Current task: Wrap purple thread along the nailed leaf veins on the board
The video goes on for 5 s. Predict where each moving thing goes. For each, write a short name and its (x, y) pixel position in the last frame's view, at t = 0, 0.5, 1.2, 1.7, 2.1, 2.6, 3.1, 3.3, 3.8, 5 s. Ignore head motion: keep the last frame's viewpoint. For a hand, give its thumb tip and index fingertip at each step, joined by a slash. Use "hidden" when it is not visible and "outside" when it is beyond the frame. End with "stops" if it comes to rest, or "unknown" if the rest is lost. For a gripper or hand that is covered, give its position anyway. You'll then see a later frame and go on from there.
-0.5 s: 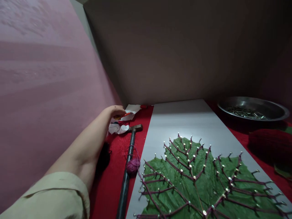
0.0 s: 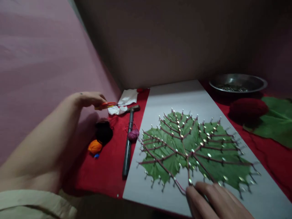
red and yellow scissors: (109, 105) (143, 133) (162, 150) (115, 138) (117, 144) (114, 148) stops
purple thread strand: hidden (182, 189) (183, 190) (185, 192) (186, 193) (190, 193) (191, 188) (192, 189) (190, 189) (196, 186)
left hand: (108, 104)/(102, 109) (153, 167)/(151, 157) (164, 174)/(161, 163) (116, 145)/(110, 145) (119, 145)/(115, 143) (187, 192)/(185, 190) (188, 199)/(189, 194) (187, 197)/(189, 196) (181, 204)/(189, 205) (186, 180)/(187, 184)

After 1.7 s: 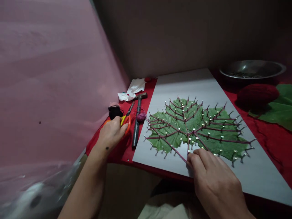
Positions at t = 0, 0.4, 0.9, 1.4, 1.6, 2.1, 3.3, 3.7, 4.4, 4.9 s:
red and yellow scissors: (125, 119) (127, 124) (125, 126) stops
purple thread strand: (184, 159) (184, 160) (187, 159) (189, 155) (190, 156) (188, 156) (193, 152) (193, 150) (193, 154) (190, 157)
left hand: (126, 124)/(122, 124) (129, 123)/(126, 123) (184, 157)/(184, 158) (185, 161)/(186, 158) (184, 160)/(186, 161) (179, 164)/(186, 166) (185, 146)/(185, 152) (183, 144)/(183, 151) (184, 156)/(187, 153) (183, 157)/(187, 155)
right hand: (193, 160)/(191, 164) (192, 159)/(192, 166) (191, 159)/(192, 164) (191, 159)/(191, 163) (193, 158)/(191, 164) (193, 164)/(187, 159) (195, 156)/(193, 156) (195, 154)/(193, 153) (193, 159)/(193, 162) (193, 158)/(194, 165)

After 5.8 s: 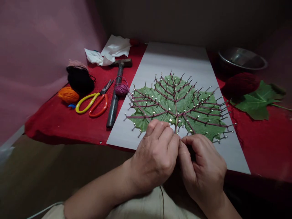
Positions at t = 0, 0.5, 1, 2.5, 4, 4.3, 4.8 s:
purple thread strand: (179, 139) (179, 137) (178, 139) (179, 137) (174, 137) stops
left hand: (178, 144)/(177, 143) (175, 138)/(176, 143) (172, 138)/(175, 143) (171, 140)/(174, 146) (173, 139)/(174, 147) (172, 141)/(174, 150) (171, 145)/(172, 150)
right hand: (182, 143)/(180, 148) (187, 143)/(181, 131) (183, 140)/(180, 142) (183, 141)/(178, 136) (181, 140)/(177, 146) (183, 139)/(178, 138) (181, 137)/(175, 134)

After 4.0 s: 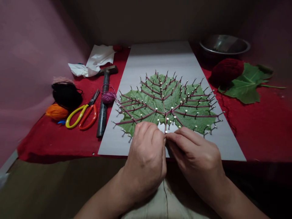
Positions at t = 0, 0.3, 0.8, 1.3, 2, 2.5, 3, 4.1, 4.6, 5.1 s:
red and yellow scissors: (85, 112) (85, 112) (85, 112) (85, 112) (85, 112) (85, 112) (85, 112) (87, 109) (79, 112) (118, 150)
purple thread strand: (166, 136) (167, 135) (164, 134) (164, 141) (160, 145) (161, 144) (157, 146) (152, 150) stops
left hand: (162, 140)/(165, 147) (161, 141)/(165, 150) (161, 145)/(164, 150) (159, 167)/(167, 168) (156, 172)/(167, 168) (157, 170)/(165, 170) (149, 166)/(159, 167) (78, 110)/(79, 105) (78, 117)/(83, 120) (120, 185)/(110, 186)
right hand: (171, 139)/(168, 146) (173, 137)/(168, 137) (171, 136)/(164, 134) (171, 136)/(164, 135) (175, 147)/(165, 137) (174, 153)/(166, 140) (169, 138)/(168, 132) (174, 138)/(172, 128) (174, 134)/(173, 133) (179, 132)/(174, 130)

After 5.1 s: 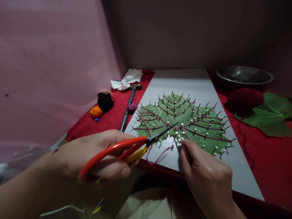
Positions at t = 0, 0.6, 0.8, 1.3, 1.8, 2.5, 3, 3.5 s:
red and yellow scissors: (132, 148) (136, 155) (136, 147) (139, 139) (141, 134) (139, 139) (140, 140) (140, 142)
left hand: (132, 168)/(125, 168) (144, 176)/(125, 194) (139, 161)/(129, 172) (147, 155)/(132, 159) (146, 152)/(130, 148) (136, 154)/(137, 149) (137, 154)/(138, 151) (139, 159)/(135, 154)

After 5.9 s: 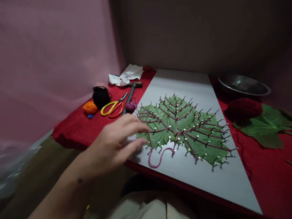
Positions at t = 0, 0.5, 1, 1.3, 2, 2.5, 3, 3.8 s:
purple thread strand: (160, 161) (172, 150) (174, 146) (175, 144) (174, 147) (175, 144) (174, 147) (164, 146)
left hand: (143, 137)/(148, 132) (163, 150)/(169, 144) (167, 149)/(175, 137) (168, 153)/(176, 139) (164, 149)/(168, 150) (167, 153)/(172, 151) (166, 160)/(170, 158) (169, 166)/(171, 169)

